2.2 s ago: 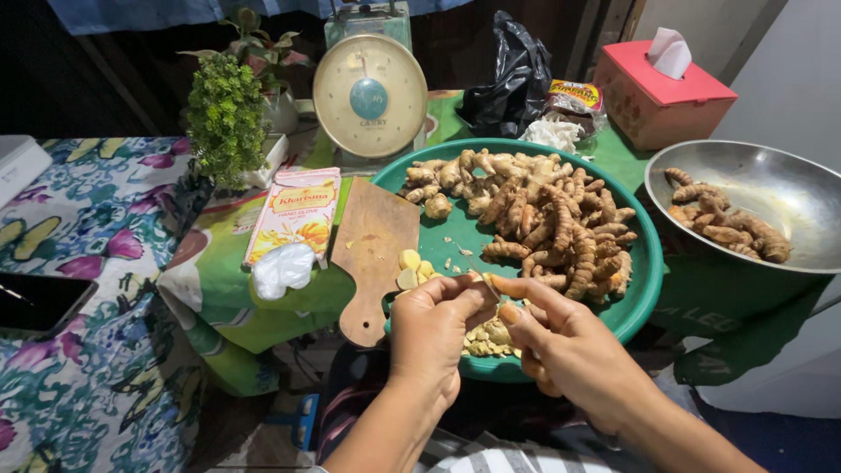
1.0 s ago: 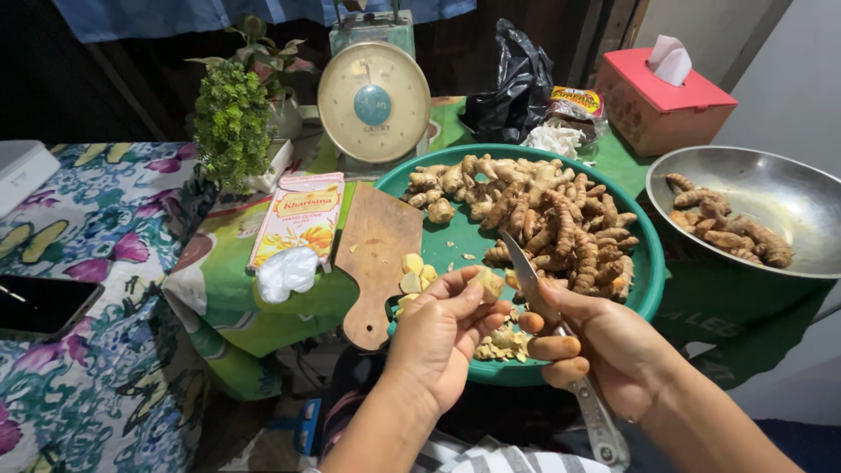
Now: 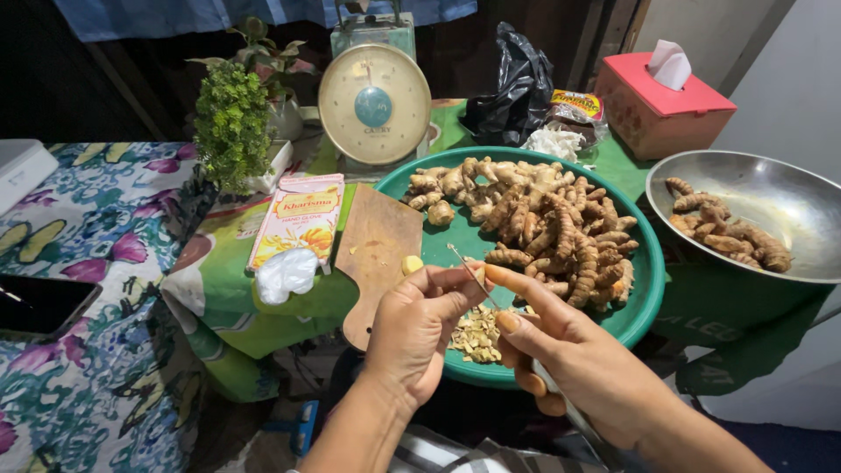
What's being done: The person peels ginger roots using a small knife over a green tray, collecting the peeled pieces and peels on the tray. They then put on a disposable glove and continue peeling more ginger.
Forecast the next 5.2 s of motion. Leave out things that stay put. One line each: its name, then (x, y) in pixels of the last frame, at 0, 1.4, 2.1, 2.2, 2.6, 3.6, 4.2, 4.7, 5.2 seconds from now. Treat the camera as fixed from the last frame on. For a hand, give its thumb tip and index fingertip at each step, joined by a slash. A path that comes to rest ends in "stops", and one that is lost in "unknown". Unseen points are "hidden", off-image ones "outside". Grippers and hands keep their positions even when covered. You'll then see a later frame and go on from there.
small steel knife: (526, 348) (532, 351) (530, 356) (533, 350) (530, 353) (547, 336) (522, 342) (509, 337) (540, 341)
small ginger piece: (470, 280) (467, 304) (479, 318) (479, 308) (479, 307) (483, 291) (476, 297) (471, 300) (491, 304)
left hand: (469, 288)/(466, 276) (451, 283)/(460, 287) (468, 302)/(472, 294) (467, 289)/(469, 289) (470, 297)/(470, 284) (465, 283)/(479, 276) (462, 304)/(467, 288) (461, 303)/(469, 290) (481, 296)/(487, 288)
right hand: (508, 323)/(496, 279) (517, 318)/(492, 295) (504, 320)/(481, 295) (515, 314)/(494, 293) (508, 314)/(485, 296) (528, 293)/(512, 286) (505, 325)/(484, 289) (491, 325)/(476, 305) (517, 294)/(498, 288)

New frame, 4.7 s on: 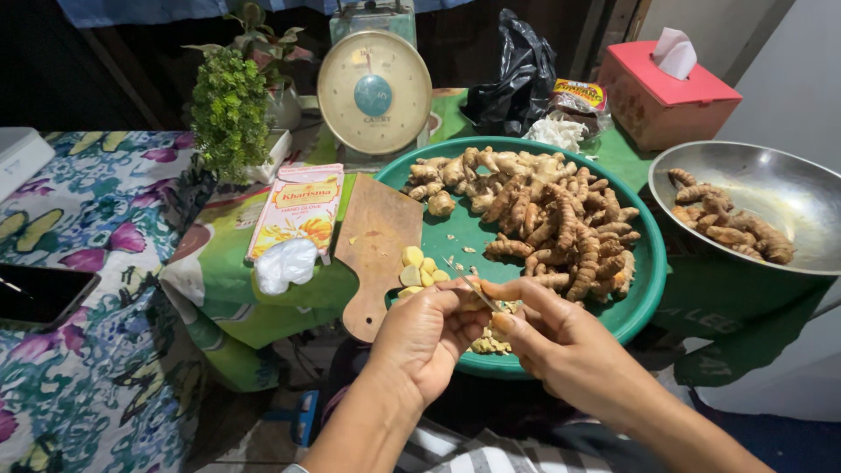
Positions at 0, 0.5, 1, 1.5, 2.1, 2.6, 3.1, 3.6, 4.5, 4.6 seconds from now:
small steel knife: (513, 328) (544, 333) (542, 339) (554, 339) (539, 330) (568, 334) (545, 334) (530, 345) (541, 314) (540, 311)
small ginger piece: (473, 292) (494, 296) (487, 297) (499, 301) (494, 303) (486, 286) (483, 281) (475, 282) (501, 271) (501, 268)
left hand: (464, 295)/(471, 282) (483, 288)/(490, 280) (481, 297)/(483, 280) (491, 293)/(492, 286) (488, 294)/(487, 284) (472, 279)/(479, 272) (468, 285)/(463, 283) (466, 288)/(466, 280) (499, 268)/(496, 273) (498, 264)/(496, 270)
right hand: (495, 317)/(479, 297) (521, 285)/(501, 280) (523, 313)/(499, 283) (526, 298)/(508, 302) (517, 305)/(502, 296) (557, 271)/(527, 298) (530, 289)/(517, 299) (508, 314)/(485, 277) (522, 283)/(502, 273) (521, 275)/(503, 270)

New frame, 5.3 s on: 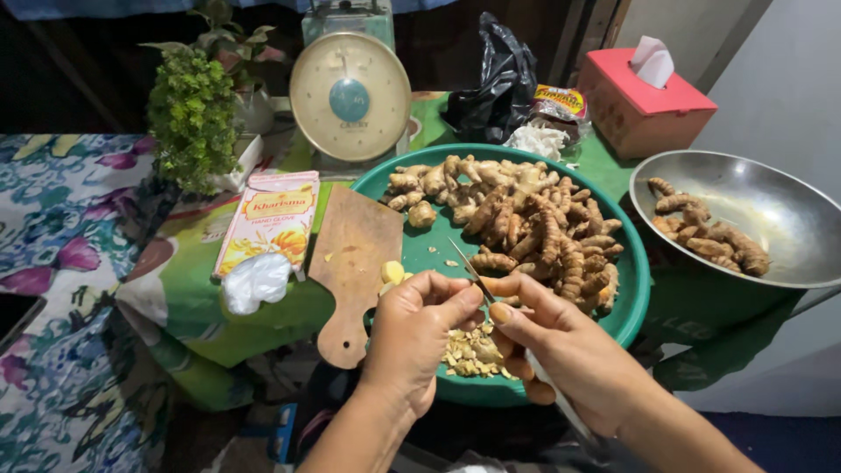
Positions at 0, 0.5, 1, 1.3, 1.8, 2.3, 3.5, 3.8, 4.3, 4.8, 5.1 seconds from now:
small steel knife: (520, 344) (526, 346) (509, 343) (516, 353) (520, 354) (553, 370) (519, 378) (520, 358) (514, 391) (508, 381) (504, 376)
small ginger piece: (473, 297) (465, 291) (465, 288) (458, 290) (461, 301) (458, 351) (458, 322) stops
left hand: (471, 290)/(468, 294) (454, 286)/(460, 285) (457, 285)/(463, 285) (453, 281)/(457, 280) (447, 292)/(453, 288) (446, 341)/(447, 335) (453, 321)/(450, 313) (454, 324)/(452, 308) (451, 339)/(454, 309) (454, 327)/(453, 319) (455, 321)/(451, 313)
right hand: (496, 303)/(483, 301) (504, 298)/(477, 281) (483, 308)/(468, 295) (493, 318)/(472, 284) (515, 297)/(486, 321) (520, 332)/(494, 335) (503, 320)/(486, 359) (514, 321)/(480, 324) (492, 362)/(478, 322) (489, 366)/(472, 326) (484, 347)/(468, 330)

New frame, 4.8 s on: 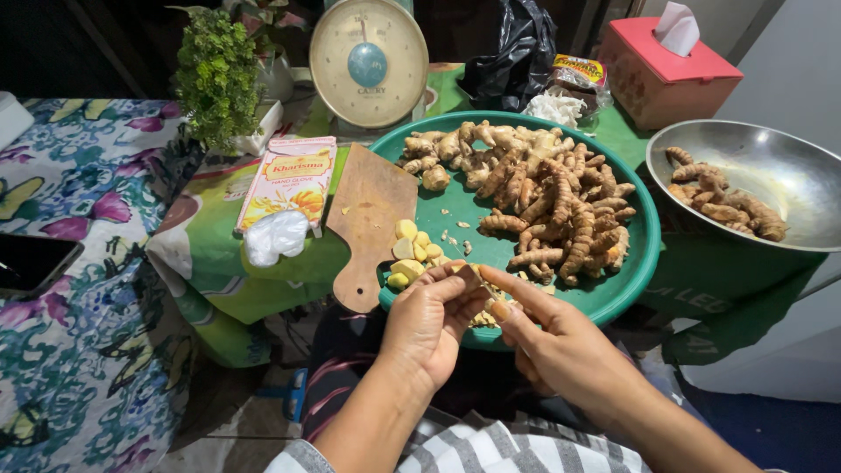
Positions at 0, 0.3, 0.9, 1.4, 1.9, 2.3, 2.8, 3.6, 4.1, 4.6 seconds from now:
small steel knife: (513, 322) (509, 317) (516, 315) (534, 312) (515, 322) (499, 310) (513, 314) (534, 305) (520, 316) (518, 309)
left hand: (462, 276)/(461, 269) (464, 270)/(460, 263) (471, 259)/(464, 255) (454, 256)/(453, 252) (454, 273)/(448, 258) (456, 276)/(450, 261) (465, 267)/(462, 252) (479, 268)/(469, 251) (469, 275)/(471, 255) (479, 273)/(479, 263)
right hand: (494, 306)/(480, 273) (490, 288)/(475, 275) (492, 268)/(480, 259) (527, 270)/(510, 288) (492, 287)/(480, 257) (485, 296)/(469, 272) (492, 283)/(473, 261) (520, 266)/(521, 292) (502, 292)/(481, 261) (499, 277)/(487, 279)

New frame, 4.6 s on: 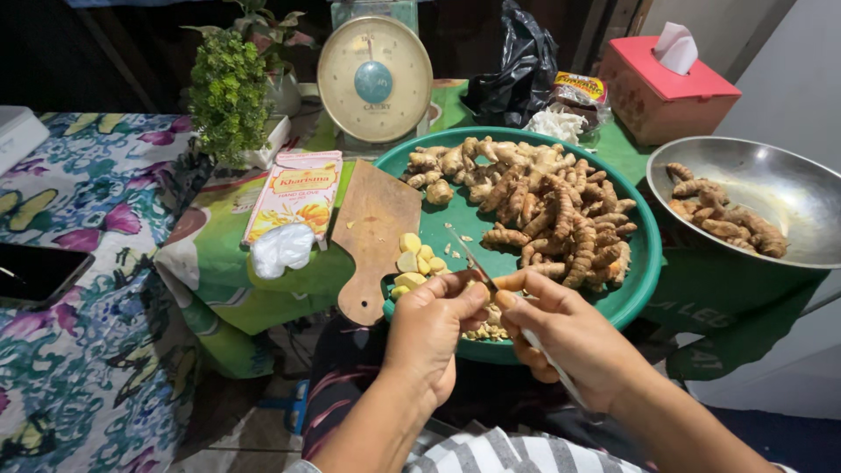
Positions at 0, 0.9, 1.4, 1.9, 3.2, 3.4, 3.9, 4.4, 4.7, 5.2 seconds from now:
small steel knife: (520, 326) (520, 330) (541, 334) (530, 328) (509, 338) (510, 337) (530, 329) stops
small ginger piece: (473, 284) (472, 288) (477, 284) (475, 287) (467, 302) (465, 302) (479, 300) stops
left hand: (482, 289)/(482, 280) (481, 293)/(478, 285) (473, 292)/(473, 268) (465, 285)/(469, 271) (471, 302)/(467, 298) (475, 306)/(468, 305) (464, 287)/(466, 289) (468, 296)/(470, 284) stops
right hand: (502, 295)/(490, 296) (508, 305)/(498, 304) (537, 292)/(522, 302) (515, 292)/(489, 287) (492, 318)/(473, 296) (493, 321)/(476, 301) (522, 287)/(514, 304) (532, 286)/(528, 297) (530, 287)/(523, 302) (532, 284)/(503, 302)

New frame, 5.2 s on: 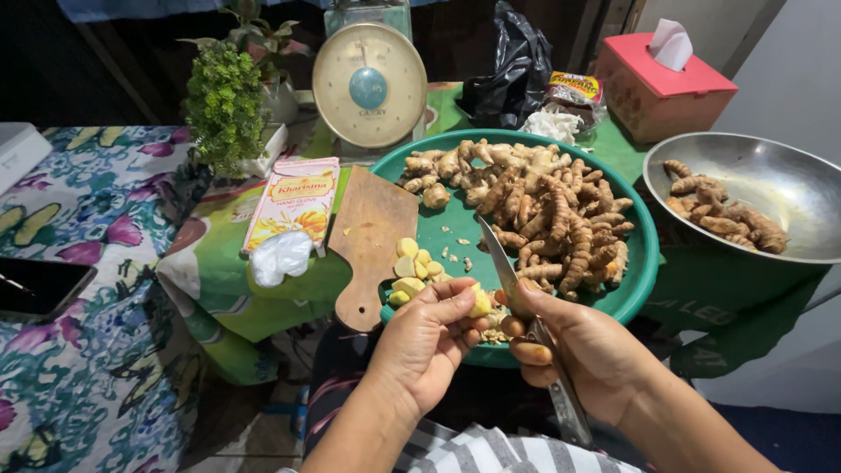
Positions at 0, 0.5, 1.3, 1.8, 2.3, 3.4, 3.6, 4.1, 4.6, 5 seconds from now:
small steel knife: (534, 328) (533, 332) (523, 335) (538, 320) (520, 332) (555, 328) (556, 330) (574, 329) (581, 334) (582, 333)
left hand: (466, 294)/(467, 285) (469, 300)/(469, 287) (466, 297)/(469, 293) (463, 289)/(462, 282) (470, 287)/(467, 284) (434, 272)/(424, 259) (427, 265)/(419, 252) (469, 287)/(454, 239) (400, 236)/(394, 230) (425, 304)/(448, 248)
right hand: (529, 284)/(500, 303) (525, 295)/(510, 319) (515, 305)/(506, 328) (534, 280)/(505, 288) (502, 304)/(484, 288) (552, 277)/(518, 294) (552, 280)/(520, 298) (574, 277)/(538, 293) (583, 280)/(546, 295) (583, 281)/(547, 297)

